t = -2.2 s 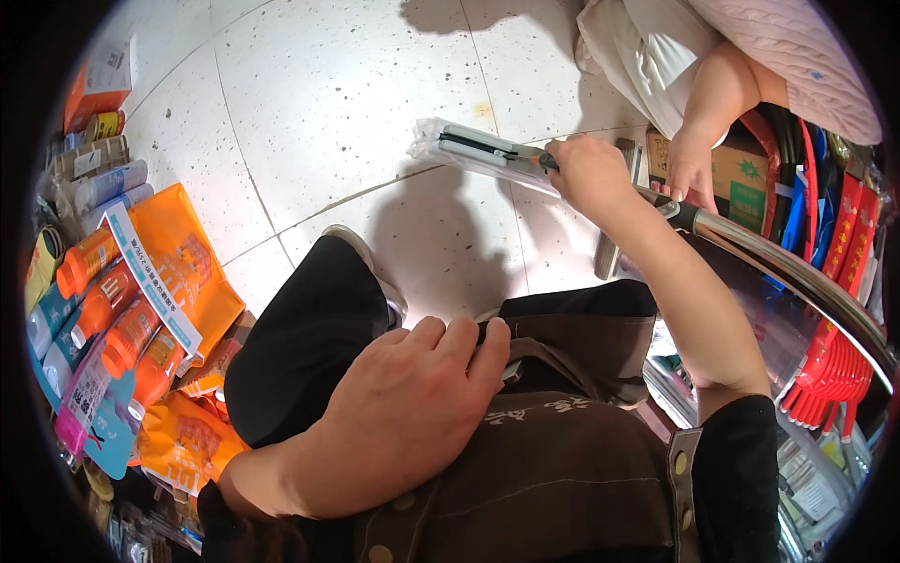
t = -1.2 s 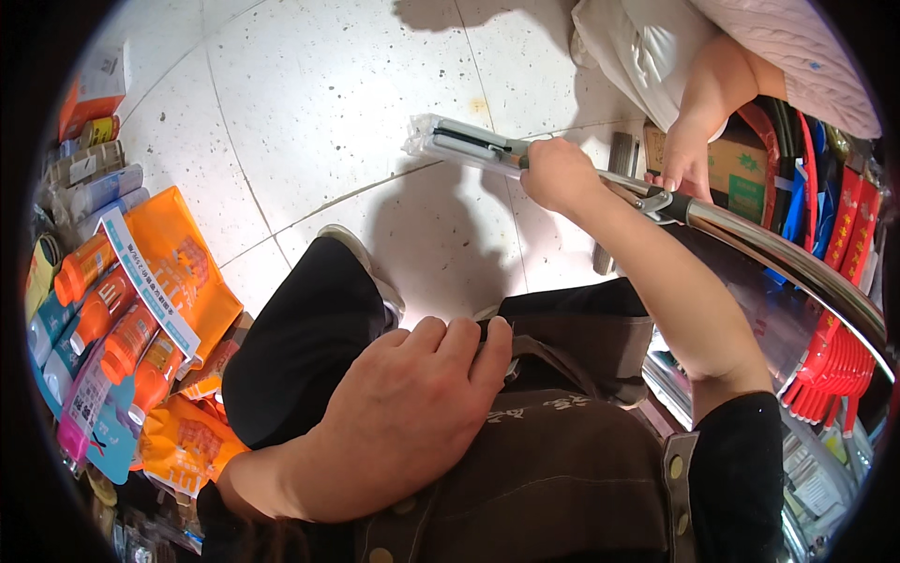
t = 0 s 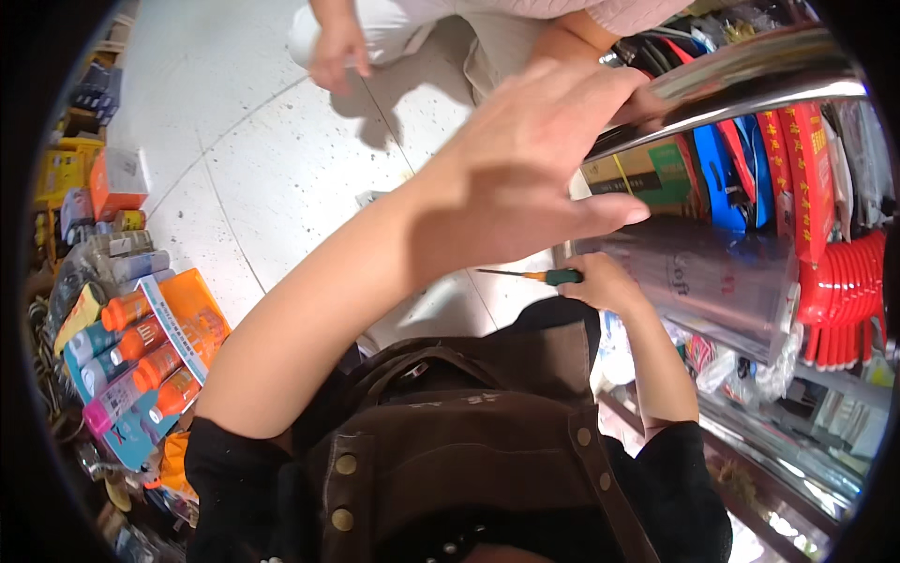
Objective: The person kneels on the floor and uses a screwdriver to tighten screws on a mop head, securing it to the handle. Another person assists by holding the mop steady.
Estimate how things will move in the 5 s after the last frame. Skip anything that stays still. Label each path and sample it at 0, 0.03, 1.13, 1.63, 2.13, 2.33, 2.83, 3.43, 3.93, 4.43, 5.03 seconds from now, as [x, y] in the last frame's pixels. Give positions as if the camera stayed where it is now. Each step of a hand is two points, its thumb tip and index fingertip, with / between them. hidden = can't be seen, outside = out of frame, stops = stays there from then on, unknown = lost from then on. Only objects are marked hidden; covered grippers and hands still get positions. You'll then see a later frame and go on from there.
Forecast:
mop with chrome handle and grey head: [598, 145] [617, 146] [452, 262] [406, 257] [403, 252] [406, 248] [408, 252] [400, 255] [403, 257] [406, 264] [417, 266]
green and orange screwdriver: [546, 276] [556, 269] [526, 257] [526, 257] [526, 257] [526, 257] [526, 257] [526, 257] [526, 257] [526, 257] hidden
left hand: [604, 197]/[611, 102] [633, 197]/[626, 115] [469, 451]/[392, 424] [360, 387]/[336, 355] [328, 338]/[336, 339] [391, 323]/[343, 335] [387, 341]/[333, 345] [412, 374]/[361, 329] [432, 390]/[402, 332] [441, 405]/[405, 345] [466, 404]/[427, 345]
right hand: [551, 294]/[551, 278] [563, 286]/[564, 272] [479, 246]/[473, 235] [423, 244]/[420, 239] [418, 245]/[417, 237] [418, 243]/[416, 234] [419, 246]/[417, 233] [423, 244]/[418, 233] [428, 244]/[424, 235] [430, 250]/[430, 242] [434, 249]/[431, 242]

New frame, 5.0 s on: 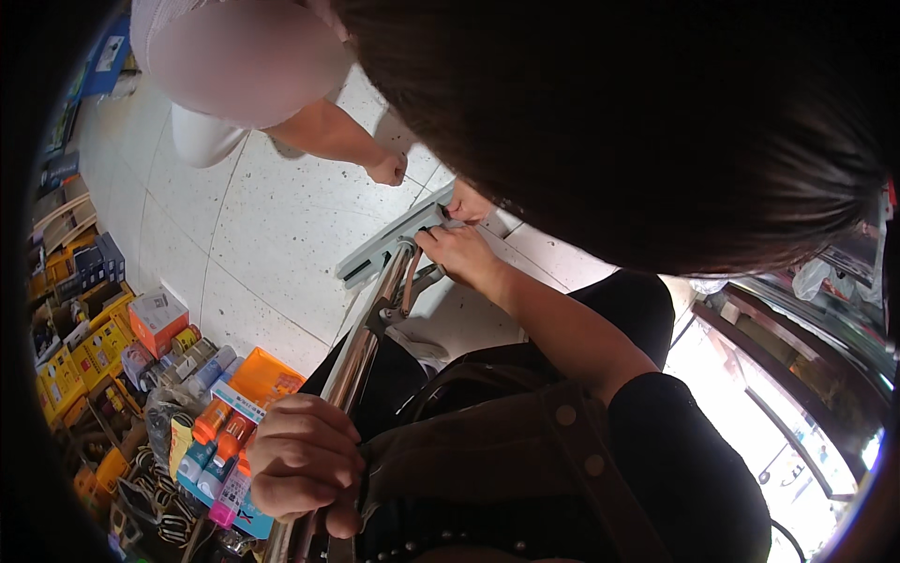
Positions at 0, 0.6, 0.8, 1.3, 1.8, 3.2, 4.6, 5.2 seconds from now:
mop with chrome handle and grey head: [378, 318] [369, 326] [363, 325] [365, 325] [364, 321] [367, 324] [358, 315] [357, 308]
left hand: [366, 548]/[324, 493] [367, 548]/[322, 494] [365, 546]/[320, 492] [371, 543]/[325, 496] [364, 543]/[321, 492] [364, 550]/[320, 489] [355, 543]/[309, 480] [354, 539]/[308, 475]

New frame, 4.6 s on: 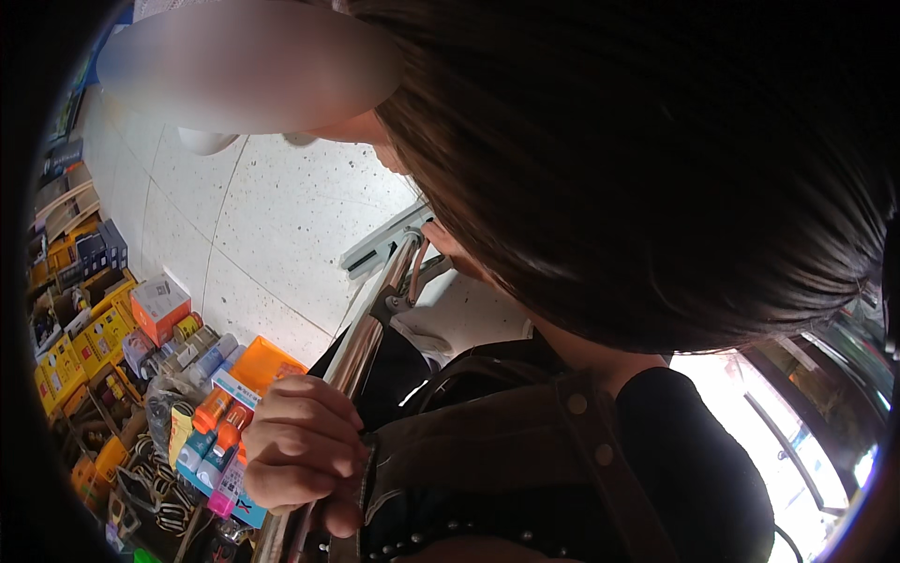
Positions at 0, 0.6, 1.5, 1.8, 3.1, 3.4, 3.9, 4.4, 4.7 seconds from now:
mop with chrome handle and grey head: [382, 310] [382, 303] [382, 303] [382, 303] [384, 307] [376, 309] [359, 305] [384, 328] [381, 327]
left hand: [369, 544]/[324, 479] [369, 541]/[323, 475] [359, 545]/[316, 470] [361, 546]/[318, 470] [369, 540]/[326, 473] [377, 403]/[393, 302] [433, 261]/[424, 252] [429, 270]/[431, 257] [423, 272]/[424, 263]

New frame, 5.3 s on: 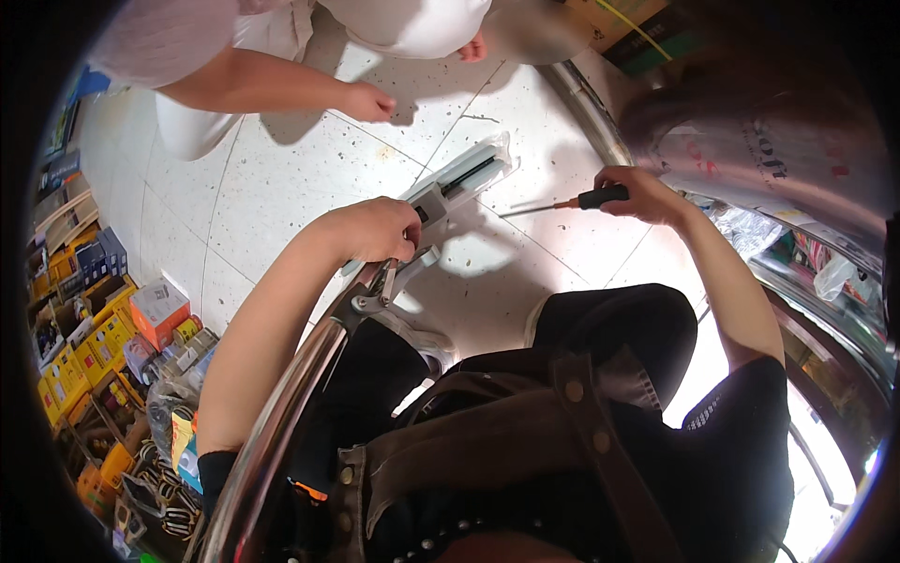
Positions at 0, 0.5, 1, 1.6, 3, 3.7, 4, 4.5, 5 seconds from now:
mop with chrome handle and grey head: [349, 308] [330, 321] [336, 340] [319, 344] [309, 335] [310, 337] [305, 338] [308, 330] [314, 345]
green and orange screwdriver: [577, 203] [540, 179] [520, 180] [507, 185] [473, 195] [464, 197] [453, 199] [457, 201] [460, 206]
left hand: [402, 256]/[400, 251] [397, 256]/[397, 248] [402, 264]/[399, 254] [391, 267]/[390, 258] [388, 259]/[385, 250] [389, 261]/[386, 251] [387, 259]/[383, 252] [389, 256]/[382, 248] [390, 262]/[385, 255]
right hand: [604, 210]/[599, 192] [578, 194]/[575, 169] [552, 192]/[545, 172] [535, 200]/[529, 179] [502, 214]/[488, 200] [490, 222]/[486, 212] [477, 229]/[474, 216] [474, 230]/[463, 209] [486, 242]/[471, 214]

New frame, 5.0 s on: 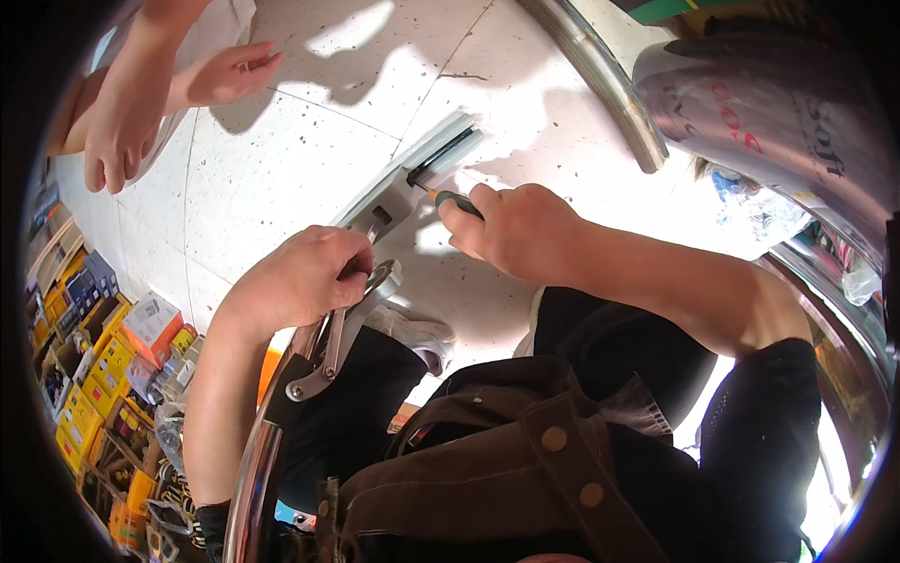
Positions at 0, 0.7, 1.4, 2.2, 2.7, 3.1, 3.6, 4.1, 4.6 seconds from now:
mop with chrome handle and grey head: [285, 396] [275, 396] [269, 385] [293, 383] [270, 375] [248, 361] [248, 354] [251, 353] [266, 360]
green and orange screwdriver: [442, 197] [442, 207] [435, 180] [423, 216] [418, 212] [440, 225] [435, 229] [424, 223] [423, 226]
left hand: [359, 283]/[353, 272] [357, 285]/[350, 275] [349, 276]/[348, 271] [356, 287]/[356, 276] [352, 277]/[356, 269] [342, 273]/[347, 266] [348, 268]/[350, 263] [349, 266]/[353, 258] [360, 272]/[366, 263]
right hand: [478, 241]/[456, 207] [465, 256]/[446, 217] [466, 209]/[459, 188] [433, 274]/[435, 230] [412, 262]/[411, 233] [427, 270]/[439, 243] [422, 272]/[448, 256] [395, 255]/[423, 245] [407, 273]/[426, 248]

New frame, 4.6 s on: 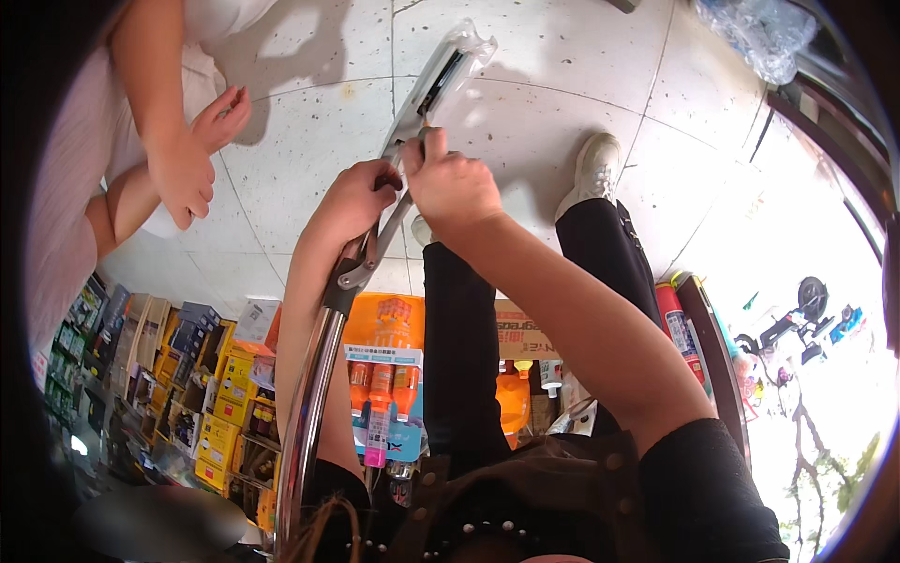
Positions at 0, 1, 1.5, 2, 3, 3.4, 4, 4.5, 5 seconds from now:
mop with chrome handle and grey head: [342, 289] [365, 302] [368, 305] [383, 306] [411, 306] [409, 308] [398, 309] stops
green and orange screwdriver: [423, 134] [447, 139] [448, 139] [444, 138] [450, 143] [448, 145] [451, 143] [454, 139] [446, 142]
left hand: [391, 190]/[396, 182] [404, 201]/[405, 196] [404, 191]/[408, 190] [407, 197]/[413, 174] [419, 199]/[416, 193] [416, 193]/[418, 177] [425, 193]/[427, 188] stops
right hand: [427, 175]/[434, 149] [466, 170]/[460, 142] [467, 166]/[464, 141] [466, 171]/[454, 148] [474, 162]/[461, 139] [470, 166]/[462, 145] [466, 164]/[461, 136] [473, 158]/[462, 122] [466, 150]/[449, 124]

